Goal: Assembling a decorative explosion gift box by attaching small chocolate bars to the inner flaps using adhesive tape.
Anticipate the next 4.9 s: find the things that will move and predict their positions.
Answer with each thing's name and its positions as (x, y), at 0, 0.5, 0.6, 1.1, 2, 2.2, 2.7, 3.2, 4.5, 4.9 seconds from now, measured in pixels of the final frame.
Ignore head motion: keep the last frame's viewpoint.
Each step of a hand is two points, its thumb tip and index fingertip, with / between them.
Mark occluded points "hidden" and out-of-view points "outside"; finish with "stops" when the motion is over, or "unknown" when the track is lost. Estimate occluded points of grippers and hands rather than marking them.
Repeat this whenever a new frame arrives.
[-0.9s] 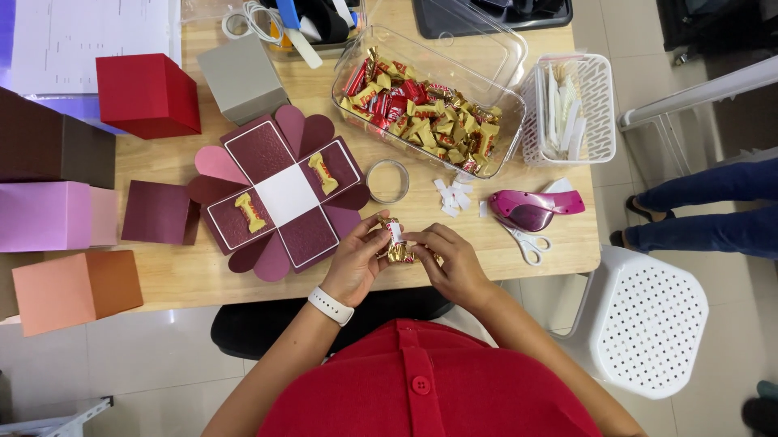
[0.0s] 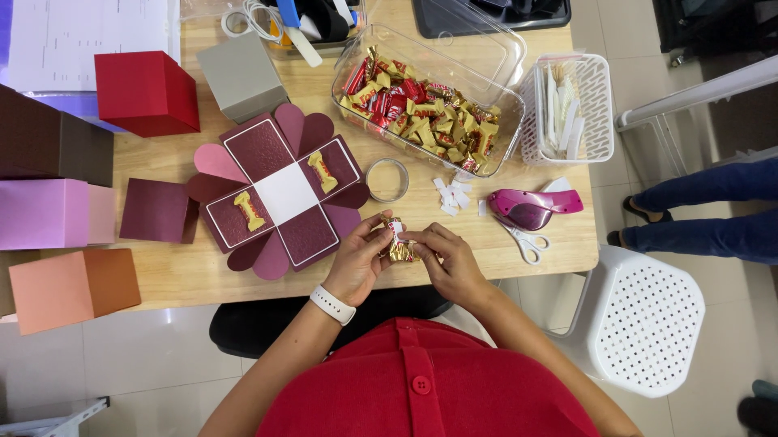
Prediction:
gold and red Twix mini bar: (396, 240) (397, 240) (398, 240) (398, 241) (372, 239) (359, 245) (295, 229) (289, 223) stops
slim red craft knife: (412, 243) (413, 243) (413, 242) (438, 230) (471, 214) stops
small white tape backing piece: (396, 228) (397, 228) (397, 228) (412, 223) (439, 226) stops
left hand: (390, 232)/(391, 212) (391, 233)/(392, 213) (392, 234)/(392, 213) (396, 238)/(392, 213) (375, 252)/(374, 207) (362, 257)/(361, 218) (289, 241)/(287, 238) (281, 233)/(284, 234) stops
right hand: (415, 243)/(401, 235) (416, 243)/(401, 235) (415, 243)/(400, 235) (434, 225)/(420, 215) (385, 243)/(385, 231) (373, 240)/(371, 239) (316, 221)/(316, 222) stops

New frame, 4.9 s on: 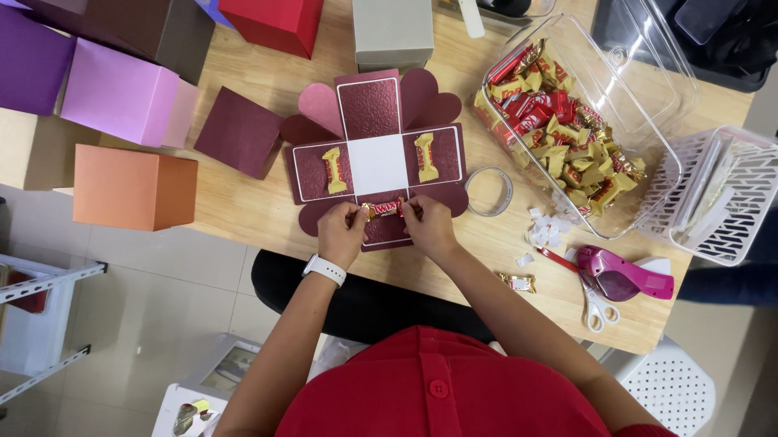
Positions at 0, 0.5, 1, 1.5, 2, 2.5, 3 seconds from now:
gold and red Twix mini bar: (383, 209) (388, 211) (406, 216) (402, 223) stops
gold and red Twix mini bar: (517, 282) (517, 282) (509, 284) (477, 277) (457, 274) (460, 260) (466, 261)
slim red craft knife: (556, 259) (556, 259) (556, 259) (556, 259) (551, 255) (496, 289) (496, 288)
left hand: (364, 212)/(363, 214) (372, 211)/(365, 213) (420, 247)/(404, 203) (489, 294)/(489, 269) (475, 281)/(480, 279) (475, 265)/(482, 263) (481, 270)/(487, 272)
right hand: (404, 206)/(404, 209) (402, 207)/(408, 206) (523, 301)/(523, 280) (488, 298)/(507, 284) (557, 267)/(558, 253) (506, 299)/(499, 278) (507, 302)/(498, 281)

